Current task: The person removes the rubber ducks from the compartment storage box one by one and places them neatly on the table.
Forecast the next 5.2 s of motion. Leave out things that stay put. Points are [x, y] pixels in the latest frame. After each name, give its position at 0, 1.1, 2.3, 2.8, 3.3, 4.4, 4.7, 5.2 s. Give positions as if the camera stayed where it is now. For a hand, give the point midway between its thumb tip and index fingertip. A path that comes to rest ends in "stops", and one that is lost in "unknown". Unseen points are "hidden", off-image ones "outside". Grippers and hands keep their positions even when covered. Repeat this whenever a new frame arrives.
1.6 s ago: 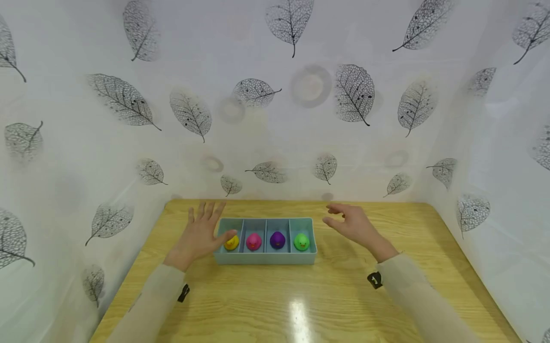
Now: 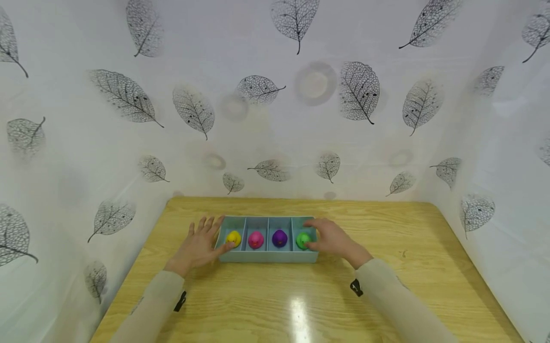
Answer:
green rubber duck: [303, 241] [304, 240] [304, 238] [306, 233] [309, 226] [338, 216] stops
right hand: [304, 237] [302, 240] [301, 239] [302, 234] [306, 227] [335, 216] stops

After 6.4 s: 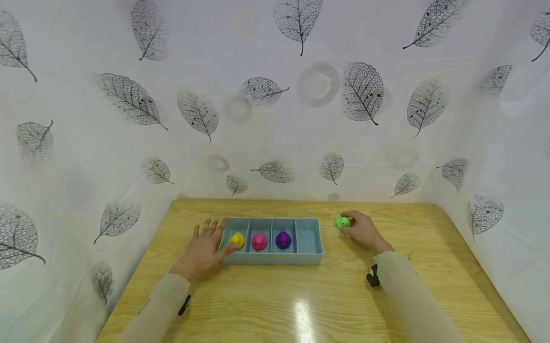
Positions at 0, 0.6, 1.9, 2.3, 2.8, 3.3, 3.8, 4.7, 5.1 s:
right hand: [341, 221] [341, 220] [301, 223] [293, 230] [286, 238] [284, 241] stops

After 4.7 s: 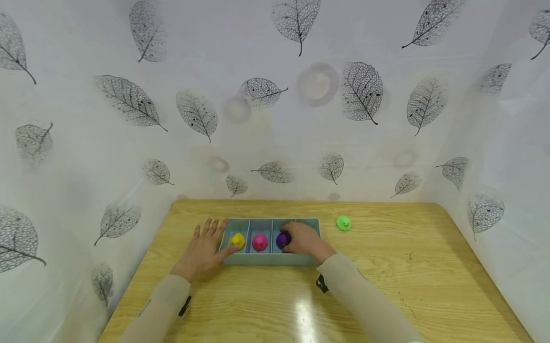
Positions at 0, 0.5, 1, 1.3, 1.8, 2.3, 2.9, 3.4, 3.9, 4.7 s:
purple rubber duck: [284, 240] [284, 240] [284, 239] [284, 238] [285, 234] [292, 228] [320, 223] [337, 220] [348, 218] [359, 219]
right hand: [281, 241] [281, 240] [281, 239] [281, 238] [283, 235] [289, 230] [318, 224] [337, 220] [348, 218] [358, 218]

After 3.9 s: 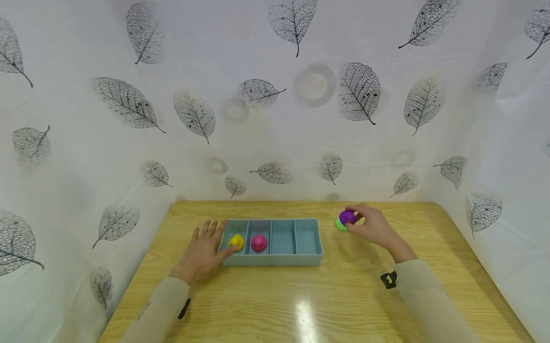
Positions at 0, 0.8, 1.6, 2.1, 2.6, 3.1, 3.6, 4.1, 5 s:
purple rubber duck: [347, 218] [358, 219] [362, 222] stops
right hand: [346, 218] [356, 218] [362, 221] [362, 223] [361, 223] [361, 223] [361, 224] [357, 212] [322, 214]

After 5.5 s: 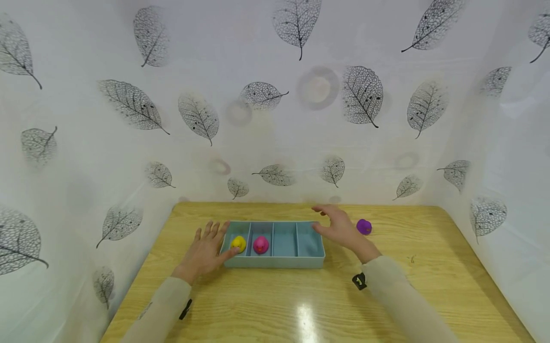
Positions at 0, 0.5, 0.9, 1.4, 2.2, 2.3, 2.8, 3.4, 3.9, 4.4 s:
right hand: [313, 217] [298, 220] [288, 224] [277, 228] [267, 235] [265, 236] [262, 239] [260, 241] stops

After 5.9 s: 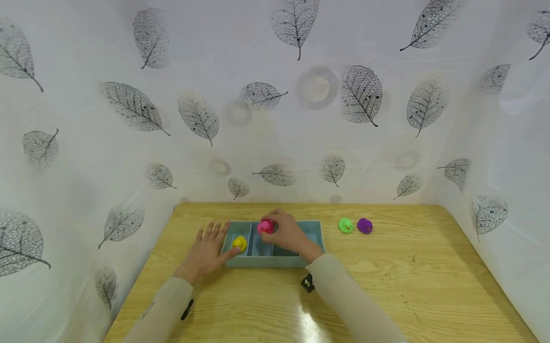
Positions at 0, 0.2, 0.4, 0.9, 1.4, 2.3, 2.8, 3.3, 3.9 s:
pink rubber duck: [266, 228] [268, 227] [272, 225] [284, 223] [298, 221] [329, 219] [347, 218] [362, 217] [375, 215]
right hand: [261, 230] [263, 229] [267, 227] [280, 224] [295, 222] [327, 220] [345, 218] [360, 215] [374, 214]

